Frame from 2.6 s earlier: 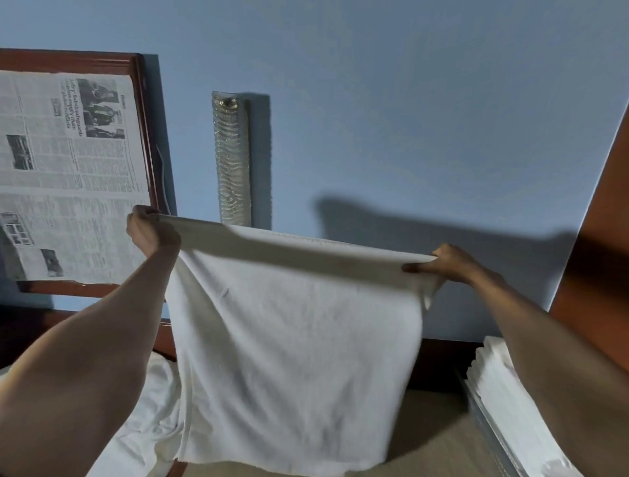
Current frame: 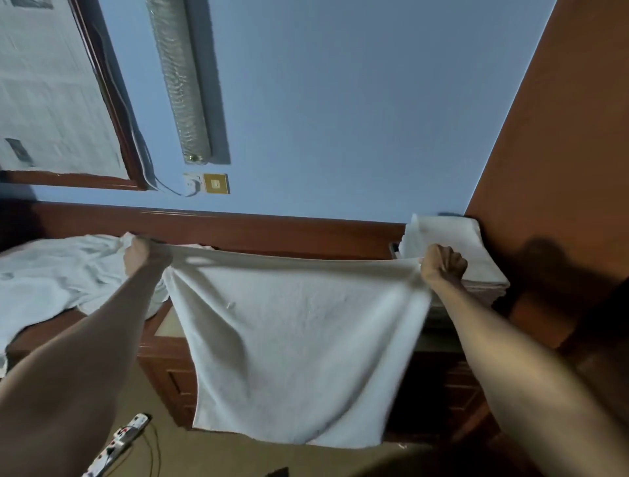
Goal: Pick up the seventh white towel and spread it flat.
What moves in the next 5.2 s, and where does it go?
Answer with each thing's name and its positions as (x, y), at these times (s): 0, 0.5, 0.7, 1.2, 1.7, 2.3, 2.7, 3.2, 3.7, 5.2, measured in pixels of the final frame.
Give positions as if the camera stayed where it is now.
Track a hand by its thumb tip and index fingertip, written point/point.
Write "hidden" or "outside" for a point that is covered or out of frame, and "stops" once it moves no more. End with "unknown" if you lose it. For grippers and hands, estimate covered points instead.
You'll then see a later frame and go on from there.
white hotel towel with gold lettering: (295, 344) (302, 322) (304, 312) (304, 302) (306, 316) (306, 316) (306, 316) (306, 316) (306, 316) (308, 301)
right hand: (432, 261)/(431, 261) (402, 258)/(403, 262) (395, 249)/(392, 250) (378, 238)/(378, 241) (353, 261)/(356, 255) (345, 269)/(348, 259) (335, 264)/(341, 259) (321, 266)/(325, 257) (307, 274)/(312, 266) (288, 312)/(295, 302)

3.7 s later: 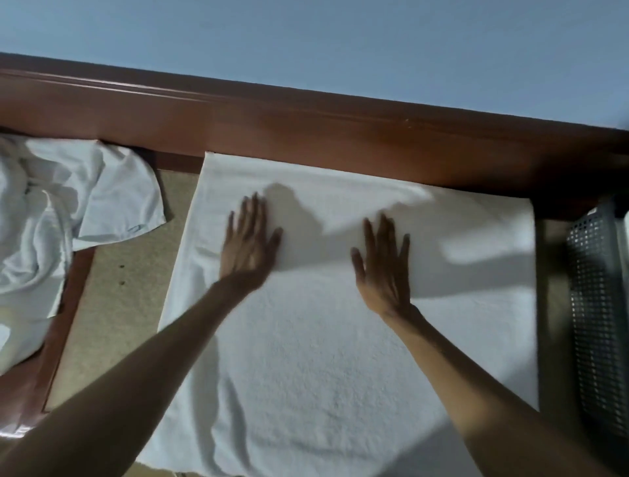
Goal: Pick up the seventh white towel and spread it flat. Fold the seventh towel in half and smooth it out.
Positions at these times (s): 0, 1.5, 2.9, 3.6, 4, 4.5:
white hotel towel with gold lettering: (349, 329) (356, 330) (341, 356) (341, 356) (341, 356) (341, 397)
left hand: (276, 230)/(258, 200) (157, 335)/(158, 327) (223, 431)/(216, 388) (249, 425)/(246, 382) (297, 424)/(293, 382) outside/(475, 438)
right hand: (358, 249)/(372, 222) (312, 360)/(328, 327) (297, 430)/(316, 394) (291, 428)/(309, 391) (438, 452)/(462, 415) outside

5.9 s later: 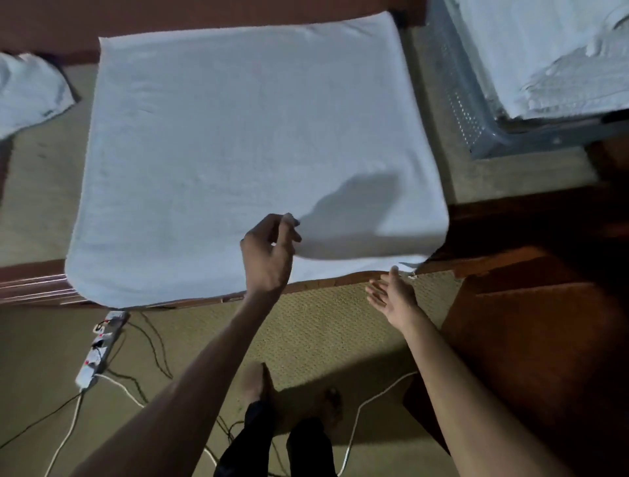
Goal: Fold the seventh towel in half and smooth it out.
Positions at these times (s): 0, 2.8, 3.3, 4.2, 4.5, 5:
white hotel towel with gold lettering: (251, 162) (244, 117) (252, 125) stops
left hand: (286, 218)/(298, 231) (64, 105)/(60, 111) (237, 148)/(239, 134) (249, 156)/(240, 123) stops
right hand: (392, 268)/(375, 277) (399, 68)/(399, 82) (276, 148)/(276, 136) (337, 144)/(342, 119) (350, 115)/(367, 102) (277, 138)/(283, 120)

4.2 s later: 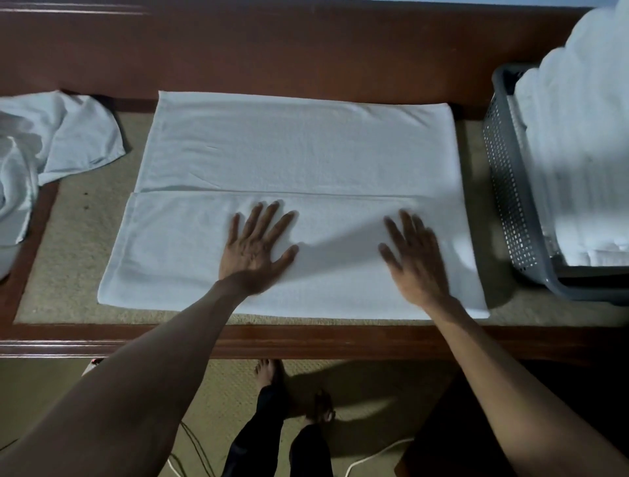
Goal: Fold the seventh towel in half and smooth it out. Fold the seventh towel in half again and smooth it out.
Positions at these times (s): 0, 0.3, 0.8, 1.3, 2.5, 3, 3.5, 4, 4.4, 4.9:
white hotel towel with gold lettering: (300, 207) (300, 207) (300, 207) (300, 207) (316, 206) (307, 200) (297, 206) (278, 237) (280, 254) (283, 254)
left hand: (294, 246)/(290, 210) (293, 245)/(289, 209) (291, 244)/(287, 210) (195, 235)/(186, 202) (268, 120)/(257, 95) (244, 115)/(236, 101) (196, 120)/(188, 110) (163, 183)/(147, 187) (154, 273)/(140, 272) (154, 279)/(150, 285)
right hand: (384, 246)/(391, 217) (402, 221)/(420, 204) (324, 227)/(331, 207) (319, 227)/(331, 204) (344, 125)/(355, 109) (358, 123)/(378, 117) (374, 119)/(402, 108) (387, 186)/(408, 191) (385, 278)/(406, 278) (402, 289)/(415, 278)

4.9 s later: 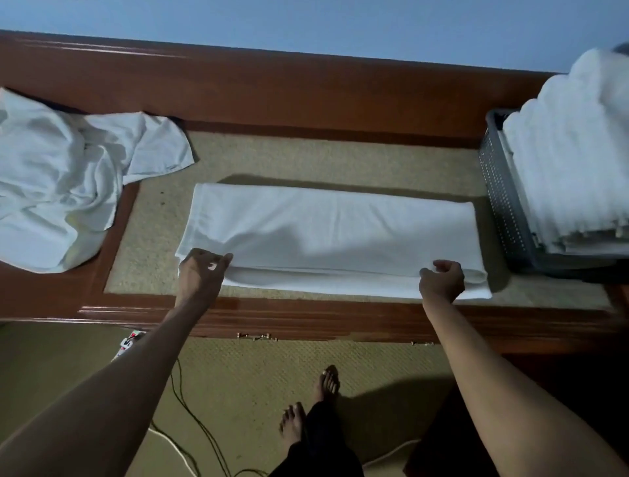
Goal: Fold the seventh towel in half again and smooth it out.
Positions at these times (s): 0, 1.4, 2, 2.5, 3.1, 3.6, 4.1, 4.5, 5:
left hand: (229, 258)/(221, 265) (384, 226)/(380, 205) (394, 221)/(388, 199) (395, 221)/(388, 199) (397, 222)/(390, 200) (317, 218)/(301, 195) (296, 216)/(276, 195) (220, 218)/(200, 199) (215, 221)/(193, 218)
right hand: (423, 274)/(433, 265) (469, 219)/(474, 228) (428, 215)/(431, 200) (426, 229)/(438, 210) (420, 220)/(425, 206) (407, 221)/(416, 207) (325, 222)/(333, 206) stops

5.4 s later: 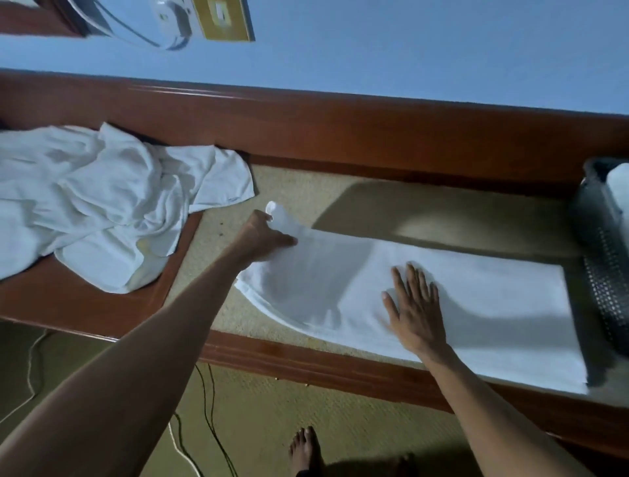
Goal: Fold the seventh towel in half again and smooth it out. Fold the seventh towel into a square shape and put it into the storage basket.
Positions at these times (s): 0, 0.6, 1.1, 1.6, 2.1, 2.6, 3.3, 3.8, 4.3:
white hotel towel with gold lettering: (413, 305) (483, 309) (507, 315) (498, 316) (497, 308) (431, 272) (427, 257) stops
left hand: (297, 238)/(269, 218) (513, 265)/(492, 226) (583, 303)/(570, 292) (450, 272)/(425, 244) (460, 342)/(436, 292) (392, 220)/(390, 186) (427, 202)/(418, 182) (422, 245)/(410, 219) (408, 287)/(400, 254)
right hand: (387, 295)/(396, 269) (544, 339)/(543, 317) (612, 331)/(572, 331) (569, 343)/(576, 340) (489, 272)/(489, 250) (459, 218)/(467, 206) (445, 208)/(458, 190) (451, 247)/(462, 226) (469, 286)/(473, 262)

